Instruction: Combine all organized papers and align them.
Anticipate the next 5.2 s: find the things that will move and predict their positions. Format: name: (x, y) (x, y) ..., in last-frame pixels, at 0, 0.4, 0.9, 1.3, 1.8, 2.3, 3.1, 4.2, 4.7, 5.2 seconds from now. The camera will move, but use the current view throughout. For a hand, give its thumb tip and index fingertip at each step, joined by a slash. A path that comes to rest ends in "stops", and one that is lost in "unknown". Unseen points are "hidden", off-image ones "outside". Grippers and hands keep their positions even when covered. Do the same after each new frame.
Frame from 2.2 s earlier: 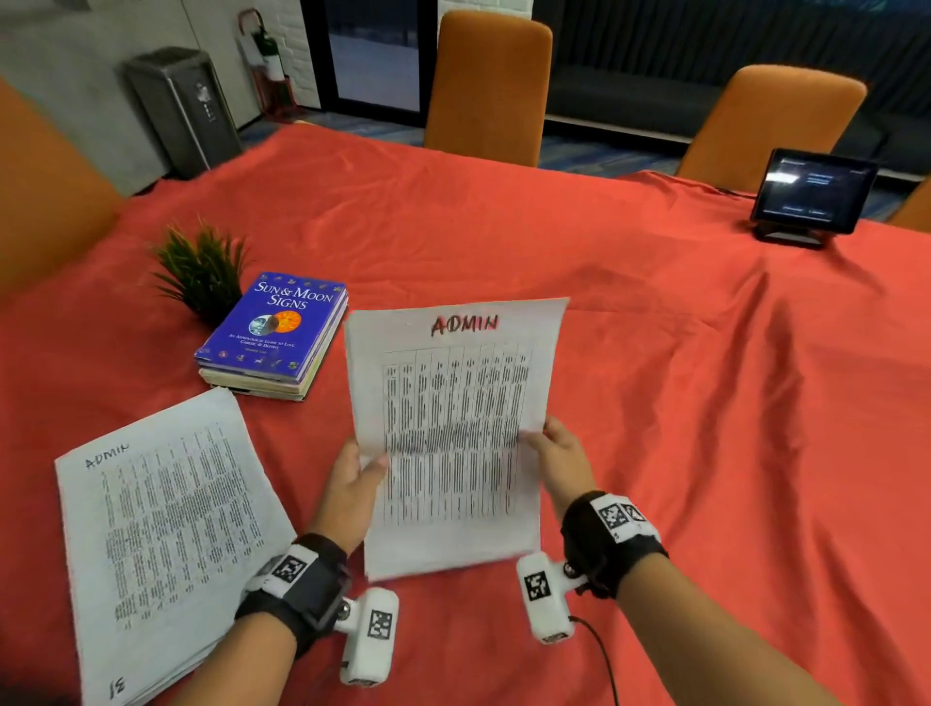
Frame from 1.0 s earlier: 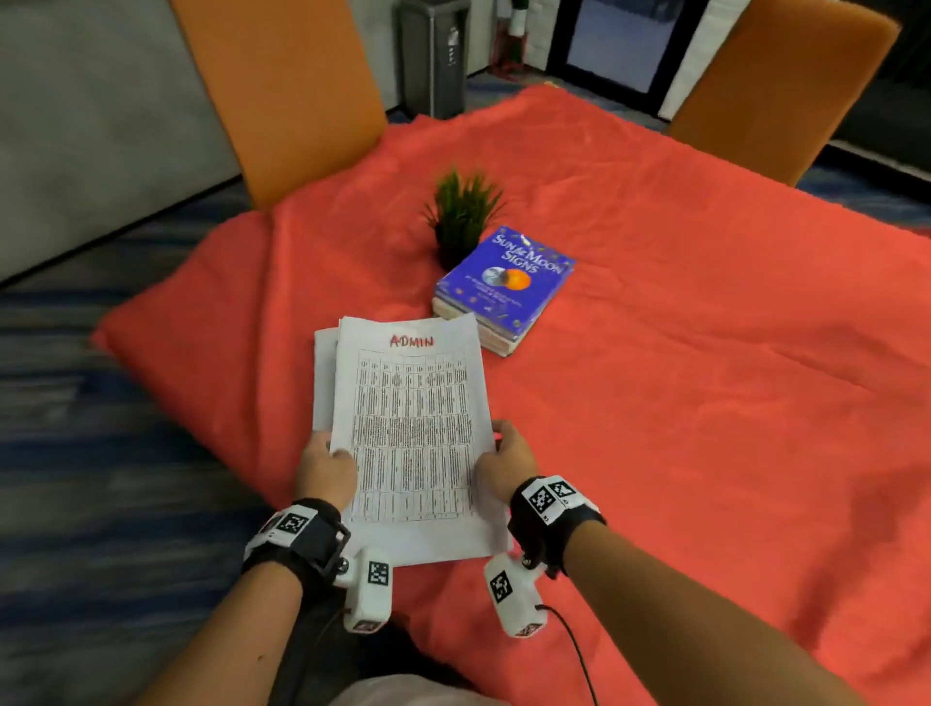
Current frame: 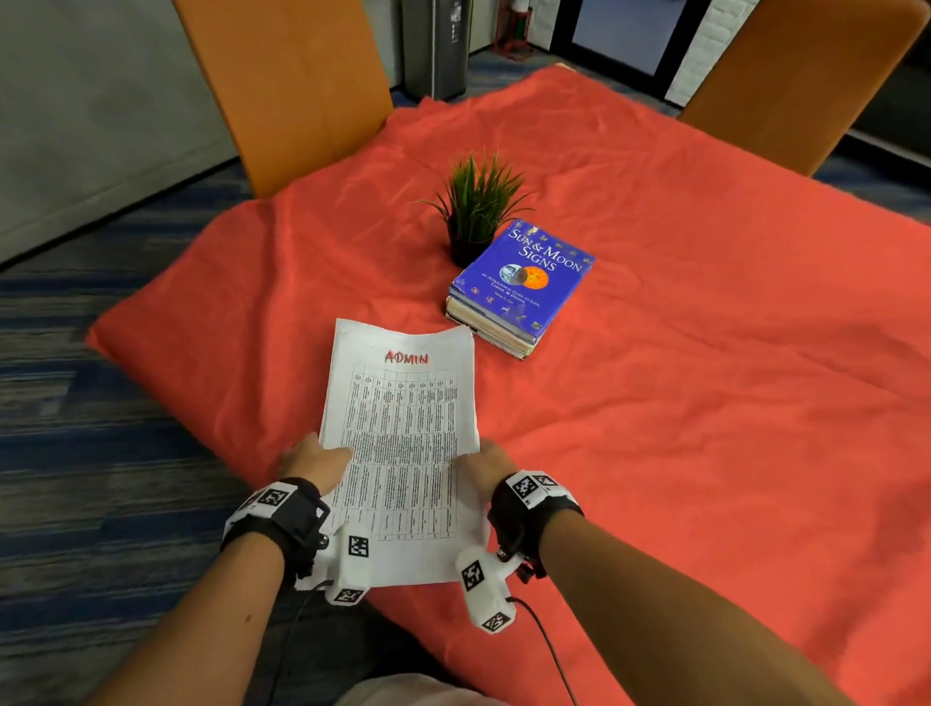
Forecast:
paper stack with red ADMIN heading: (402, 451) (527, 370) (787, 533) (866, 550) (857, 557) (854, 543) (856, 526) (740, 510) (771, 528) (867, 545)
left hand: (350, 448)/(328, 445) (449, 409)/(446, 375) (693, 472)/(722, 447) (749, 426)/(813, 409) (763, 432)/(797, 420) (760, 436)/(776, 411) (804, 464)/(813, 441) (604, 424)/(623, 408) (654, 397)/(672, 401) (916, 404)/outside
right hand: (461, 458)/(457, 451) (590, 458)/(599, 414) (896, 606)/(922, 571) outside outside outside outside (896, 604)/(888, 584) (922, 647)/outside (895, 539)/(909, 553)

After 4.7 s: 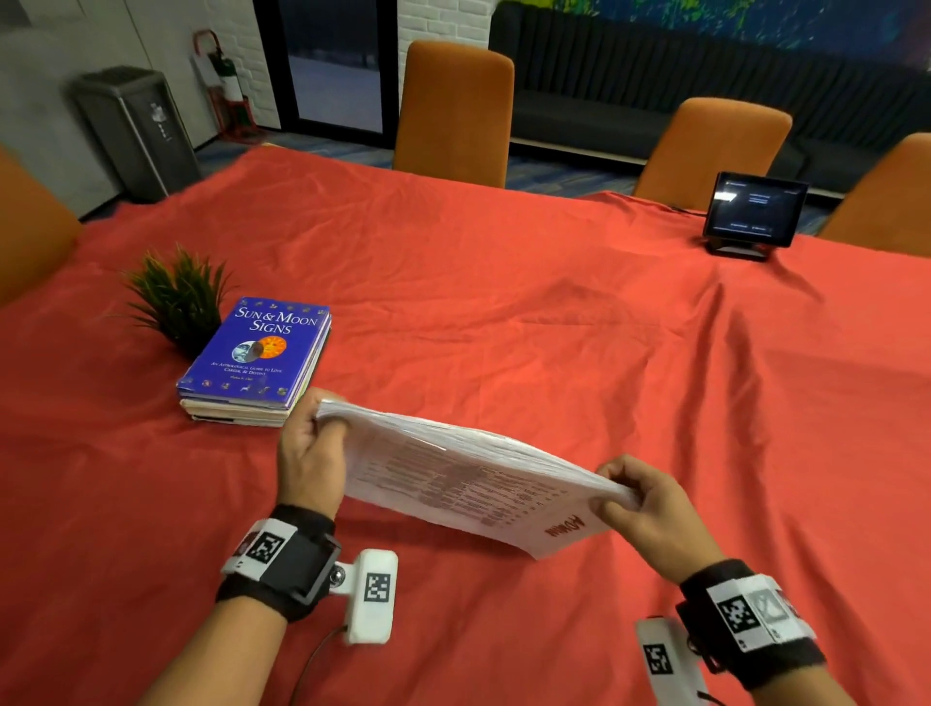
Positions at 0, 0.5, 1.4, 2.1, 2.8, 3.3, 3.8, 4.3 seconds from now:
paper stack with red ADMIN heading: (468, 480) (468, 468) (474, 439) (474, 443) (467, 447) (476, 434) (455, 482) (457, 482)
left hand: (340, 422)/(351, 418) (439, 355)/(455, 358) (383, 405)/(389, 389) (375, 389)/(391, 377) (465, 364)/(476, 352) (322, 434)/(324, 429) (326, 479)/(329, 446) (331, 472)/(341, 447)
right hand: (599, 508)/(599, 499) (508, 449)/(509, 456) (543, 430)/(547, 403) (567, 416)/(564, 409) (517, 405)/(523, 414) (585, 389)/(572, 385) (572, 488)/(565, 462) (574, 481)/(562, 462)

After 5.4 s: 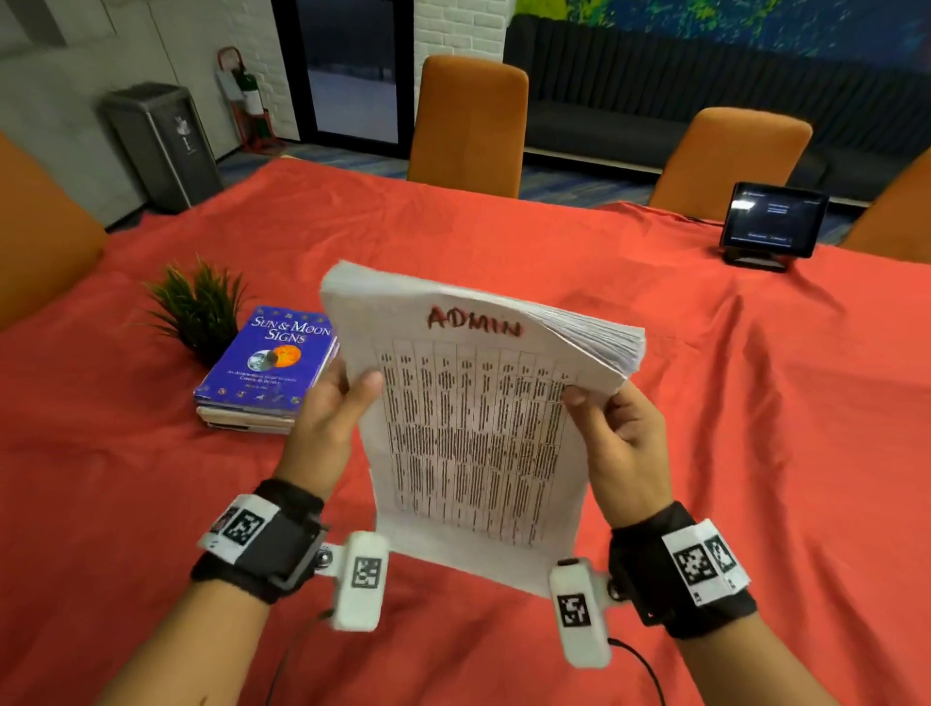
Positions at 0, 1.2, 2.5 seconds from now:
paper stack with red ADMIN heading: (474, 434) (470, 468) (392, 455)
left hand: (384, 365)/(375, 332) (395, 507)/(395, 491) (313, 485)/(305, 464)
right hand: (568, 389)/(561, 373) (523, 519)/(521, 501) (453, 492)/(445, 474)

